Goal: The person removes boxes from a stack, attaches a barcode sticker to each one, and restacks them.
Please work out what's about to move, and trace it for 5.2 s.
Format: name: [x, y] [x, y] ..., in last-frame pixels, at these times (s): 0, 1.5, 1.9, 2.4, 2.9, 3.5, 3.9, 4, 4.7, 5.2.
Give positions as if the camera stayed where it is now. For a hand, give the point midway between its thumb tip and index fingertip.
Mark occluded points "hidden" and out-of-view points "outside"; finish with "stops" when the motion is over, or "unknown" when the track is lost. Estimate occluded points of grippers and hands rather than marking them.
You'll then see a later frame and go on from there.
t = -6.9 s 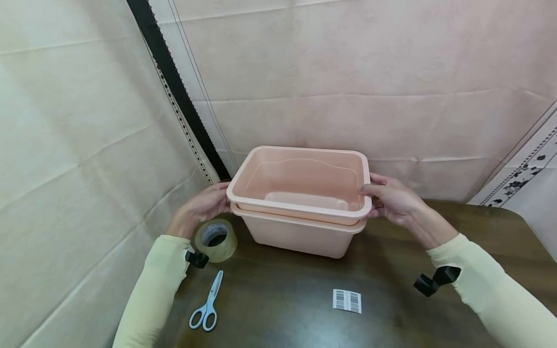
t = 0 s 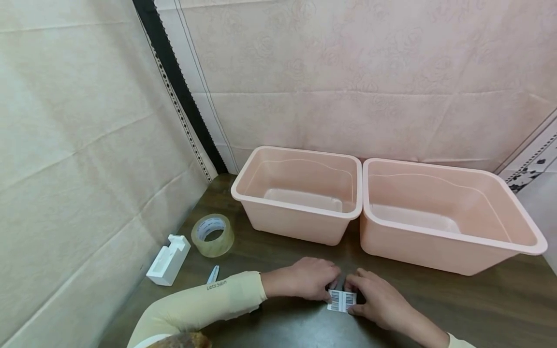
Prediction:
white sticker backing sheet: [341, 301] [344, 263] [345, 265] [347, 266] [347, 268] [345, 268] [341, 279] [339, 289] [331, 301] [331, 301]
small barcode sticker: [349, 303] [351, 261] [351, 263] [352, 266] [354, 267] [357, 266] [366, 260] [366, 260] [357, 264] [348, 259]
small barcode sticker: [335, 300] [339, 266] hidden hidden hidden hidden [333, 281] [330, 290] [325, 298] [325, 298]
left hand: [329, 296] [346, 260] [348, 263] [350, 263] [350, 264] [344, 264] [335, 276] [334, 284] [326, 285] [343, 263]
right hand: [345, 305] [353, 266] [351, 264] [353, 265] [355, 268] [361, 267] [369, 264] [370, 264] [361, 267] [353, 264]

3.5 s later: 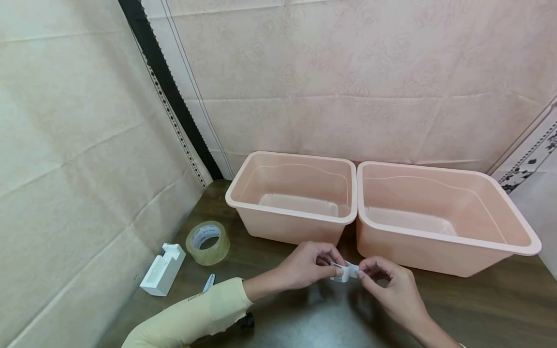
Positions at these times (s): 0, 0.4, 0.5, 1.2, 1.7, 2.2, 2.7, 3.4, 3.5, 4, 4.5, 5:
white sticker backing sheet: [341, 274] [338, 285] [336, 295] [329, 308] stops
small barcode sticker: [353, 271] [363, 264] [362, 264] [353, 269] [344, 264] [326, 256] [309, 246] [290, 233] [288, 232] [287, 228] [289, 226] [286, 224]
small barcode sticker: hidden [329, 287] [327, 296] [322, 305] stops
left hand: [341, 270] [332, 282] [331, 290] [324, 290] [340, 268] [325, 260] [304, 249] [281, 233] [279, 232] [278, 225] stops
right hand: [357, 272] [366, 268] [366, 268] [358, 272] [349, 269] [330, 263] [314, 248] [294, 236] [293, 235] [287, 231] stops

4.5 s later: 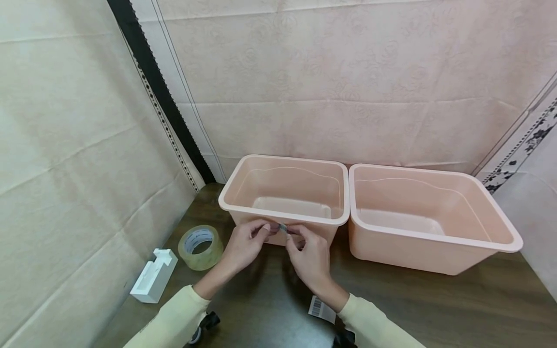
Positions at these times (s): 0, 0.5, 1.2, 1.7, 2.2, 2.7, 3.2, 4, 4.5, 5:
white sticker backing sheet: [322, 309] [322, 309] [322, 309] [322, 309] [322, 309] [328, 311] [332, 289] [343, 269] [342, 267] [339, 272]
small barcode sticker: [316, 306] [316, 306] [316, 306] [316, 306] [316, 306] [321, 311] [322, 290] [335, 265] stops
left hand: [272, 227] [270, 224] [272, 225] [273, 231] [306, 287] [321, 313] [325, 293] [335, 266] [339, 269] [329, 264]
right hand: [285, 233] [285, 232] [292, 233] [296, 238] [317, 293] [325, 315] [325, 299] [339, 274] [334, 273] [334, 276]

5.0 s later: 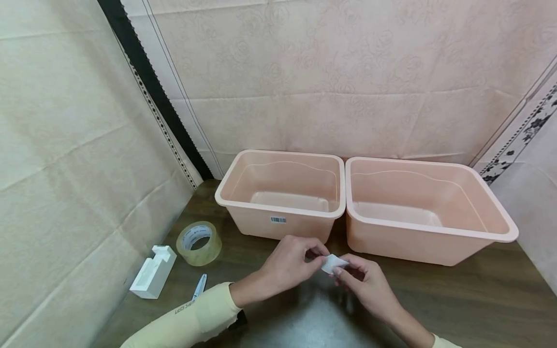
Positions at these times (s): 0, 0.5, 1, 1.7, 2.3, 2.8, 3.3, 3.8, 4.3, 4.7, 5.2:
white sticker backing sheet: [335, 265] [336, 281] [331, 295] stops
small barcode sticker: [329, 261] [323, 250] [327, 250] [341, 256] [362, 257] [408, 248] [423, 247] [423, 242] stops
left hand: [325, 257] [319, 246] [321, 247] [334, 254] [352, 258] [387, 260] [410, 250] [412, 250] [408, 250] [408, 251] [398, 251]
right hand: [330, 269] [334, 286] [338, 281] [344, 258] [367, 260] [416, 257] [432, 255] [431, 251] [432, 246] [432, 247] [453, 247]

